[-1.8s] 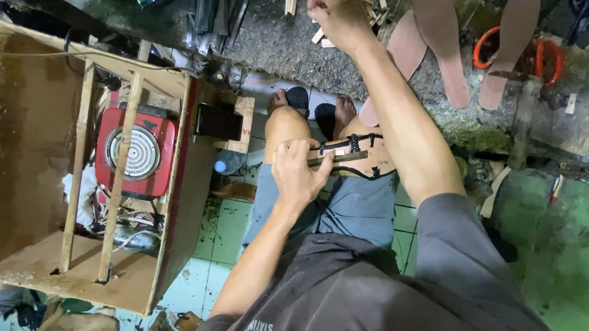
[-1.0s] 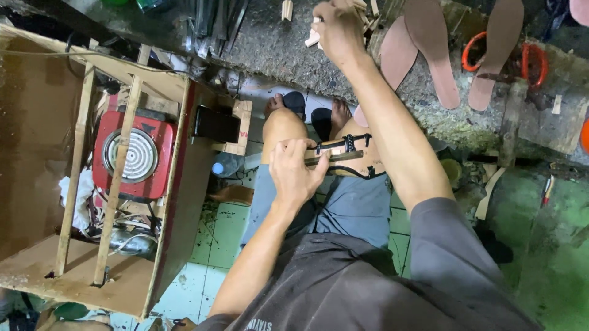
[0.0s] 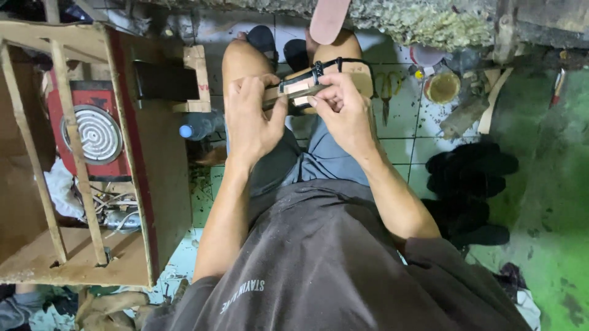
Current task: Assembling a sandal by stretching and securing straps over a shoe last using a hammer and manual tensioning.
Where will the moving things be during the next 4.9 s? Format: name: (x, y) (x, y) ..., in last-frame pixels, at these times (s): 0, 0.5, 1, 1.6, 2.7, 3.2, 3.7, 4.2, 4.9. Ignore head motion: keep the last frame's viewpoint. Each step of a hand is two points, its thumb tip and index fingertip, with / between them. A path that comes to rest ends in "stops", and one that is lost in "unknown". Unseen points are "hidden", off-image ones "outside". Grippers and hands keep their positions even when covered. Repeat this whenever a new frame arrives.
black strappy sandal: (313, 85) (311, 82) (311, 80) (311, 80) (315, 87) (324, 88) (273, 108) (296, 80) (309, 78)
wooden shoe last: hidden hidden hidden hidden hidden hidden (244, 102) (281, 82) (287, 81)
flat metal shank strip: (294, 96) (289, 96) (290, 95) (290, 94) (297, 98) (305, 93) (268, 109) hidden hidden
pink sole cutout: outside outside outside outside outside outside (363, 63) (310, 95) (314, 92)
left hand: (282, 97)/(277, 84) (283, 112)/(276, 83) (287, 109)/(278, 82) (294, 104)/(278, 79) (309, 103)/(271, 80) (311, 103)/(275, 82) (215, 106)/(240, 82) (237, 107)/(243, 82) (266, 100)/(240, 84)
right hand: (312, 99)/(319, 83) (311, 101)/(318, 87) (312, 101)/(319, 87) (311, 100)/(319, 89) (327, 93)/(334, 91) unknown

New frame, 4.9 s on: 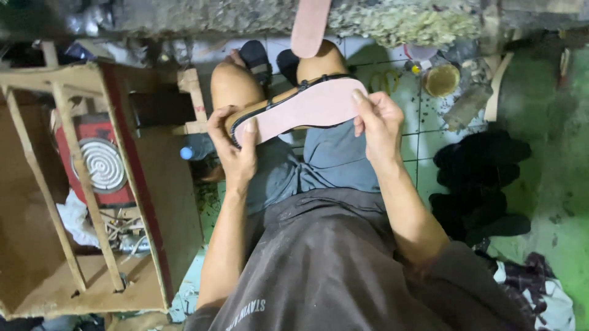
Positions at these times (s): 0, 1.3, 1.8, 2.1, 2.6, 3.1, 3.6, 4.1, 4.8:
black strappy sandal: (293, 96) (306, 167) (288, 147) (287, 140) (285, 136) (290, 144) (290, 138) (286, 130) (281, 123)
wooden shoe last: (271, 101) (303, 127) (272, 149) (276, 143) (272, 141) (279, 136) (292, 120) (287, 115) (279, 114)
pink sole cutout: (299, 109) (308, 169) (293, 142) (294, 134) (291, 131) (300, 144) (311, 135) (305, 131) (283, 138)
left hand: (252, 122)/(226, 110) (294, 154)/(296, 147) (289, 192)/(260, 172) (291, 162)/(267, 141) (290, 138)/(268, 122) (291, 150)/(274, 123) (300, 149)/(283, 110) (302, 139)/(279, 108) (289, 132)/(278, 106)
right hand: (356, 96)/(357, 106) (314, 137)/(308, 138) (300, 147)/(306, 120) (305, 153)/(301, 143) (296, 134)/(297, 151) (307, 143)/(330, 107) (293, 146)/(323, 106) (307, 127)/(312, 106) (309, 125)/(306, 98)

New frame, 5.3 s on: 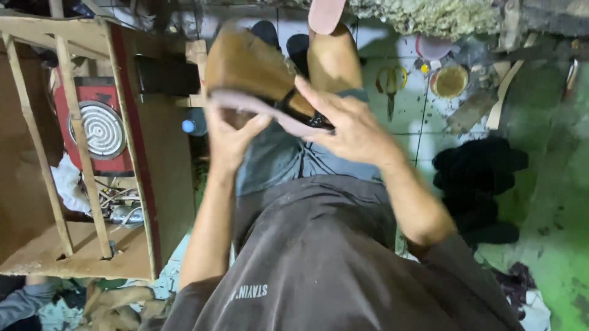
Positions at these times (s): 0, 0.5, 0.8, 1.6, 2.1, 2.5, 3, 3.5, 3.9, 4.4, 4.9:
black strappy sandal: (276, 106) (272, 117) (271, 113) (290, 106) (313, 98) (314, 92) (271, 91) (263, 126) (278, 119) (287, 105) (293, 91)
wooden shoe last: (253, 72) (267, 96) (267, 92) (288, 88) (269, 87) (270, 82) (266, 70) (289, 102) (274, 104) (287, 88) (302, 76)
pink sole cutout: (271, 112) (274, 123) (274, 118) (290, 114) (285, 112) (279, 109) (271, 105) (273, 131) (283, 127) (301, 111) (314, 100)
left hand: (268, 116)/(232, 75) (282, 124)/(267, 87) (280, 123)/(267, 87) (285, 124)/(275, 77) (321, 108)/(319, 69) (325, 104)/(321, 65) (293, 123)/(252, 70) (250, 141)/(230, 118) (273, 139)/(252, 101) (290, 118)/(257, 94) (297, 106)/(262, 80)
right hand: (302, 139)/(301, 82) (261, 128)/(286, 85) (269, 115)/(280, 85) (298, 114)/(309, 71) (318, 101)/(325, 71) (337, 91)/(344, 57) (303, 116)/(301, 63) (238, 133)/(238, 113) (292, 133)/(291, 85) (295, 121)/(296, 74) (363, 38)/(353, 35)

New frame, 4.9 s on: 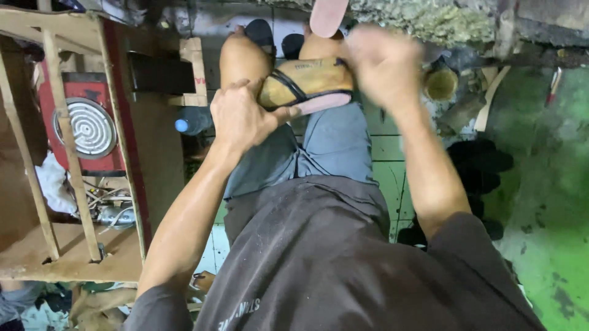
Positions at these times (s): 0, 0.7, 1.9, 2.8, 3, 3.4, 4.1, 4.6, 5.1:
black strappy sandal: (294, 95) (296, 86) (295, 88) (292, 90) (291, 90) (297, 80) (302, 107) (312, 140) (300, 138)
wooden shoe last: (304, 80) (288, 81) (290, 83) (290, 83) (276, 86) (290, 74) (313, 87) (329, 79) (300, 81)
pink sole cutout: (315, 104) (303, 97) (302, 98) (300, 100) (296, 101) (301, 91) (320, 113) (312, 144) (301, 143)
cobbler's hammer: (505, 29) (427, 132) (326, 112) (334, 108) (405, 172) (351, 169) (440, 30) hidden hidden
left hand: (298, 110)/(263, 83) (299, 126)/(271, 74) (298, 121)/(270, 76) (294, 119)/(271, 79) (281, 85)/(271, 73) (288, 82)/(276, 74) (299, 129)/(302, 70) (309, 119)/(302, 92) (291, 118)/(282, 88)
right hand: (366, 45)/(356, 42) (393, 129)/(383, 118) (321, 133)/(328, 117) (329, 125)/(337, 107) (365, 168)/(375, 158) (323, 163)/(333, 157) (424, 25)/(447, 19) (310, 146)/(346, 76) (310, 115)/(311, 93)

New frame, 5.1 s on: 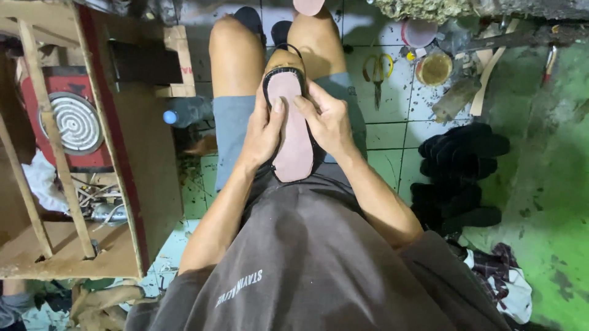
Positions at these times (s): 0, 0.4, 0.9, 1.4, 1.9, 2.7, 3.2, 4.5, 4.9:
black strappy sandal: (288, 121) (269, 90) (266, 106) (271, 101) (272, 60) (289, 59) (300, 66) (291, 62) (305, 63)
wooden shoe last: (285, 61) (243, 69) (264, 86) (270, 82) (270, 53) (288, 43) (304, 77) (299, 72) (310, 78)
pink sole cutout: (290, 127) (269, 106) (267, 113) (274, 107) (282, 69) (293, 59) (303, 52) (298, 45) (311, 53)
cobbler's hammer: hidden hidden hidden hidden hidden hidden hidden (338, 75) outside
left hand: (278, 100)/(267, 70) (250, 111)/(237, 85) (264, 121)/(245, 88) (273, 110)/(260, 76) (277, 77)/(258, 60) (276, 38)/(268, 42) (272, 33)/(252, 59) (268, 32)/(231, 47) (276, 46)/(270, 41)
right hand: (297, 96)/(297, 74) (289, 126)/(277, 52) (284, 115)/(279, 74) (280, 105)/(292, 72) (296, 94)/(299, 28) (310, 69)/(314, 24) outside (331, 101)/(332, 83) outside

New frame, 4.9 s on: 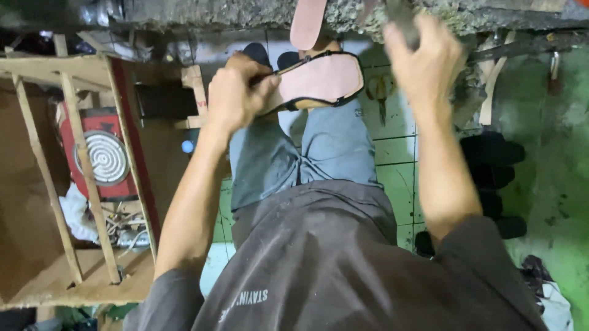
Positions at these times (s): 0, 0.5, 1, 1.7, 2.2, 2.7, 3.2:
black strappy sandal: (304, 90) (266, 108) (212, 126) (219, 128) (166, 111) (235, 63) (241, 140)
wooden shoe last: (311, 102) (275, 96) (227, 126) (250, 139) (294, 187) (300, 189) (300, 189)
pink sole cutout: (308, 81) (248, 77) hidden hidden hidden hidden hidden
left hand: (277, 79)/(271, 74) (267, 135)/(240, 59) (155, 103)/(182, 81) (255, 139)/(235, 121) (179, 140)/(185, 97) (266, 146)/(258, 114) (175, 121)/(179, 115)
right hand: (390, 25)/(409, 21) (295, 160)/(300, 99) (255, 161)/(247, 121) (263, 179)/(252, 127) (326, 208)/(305, 178) (284, 135)/(284, 112) (316, 122)/(314, 111)

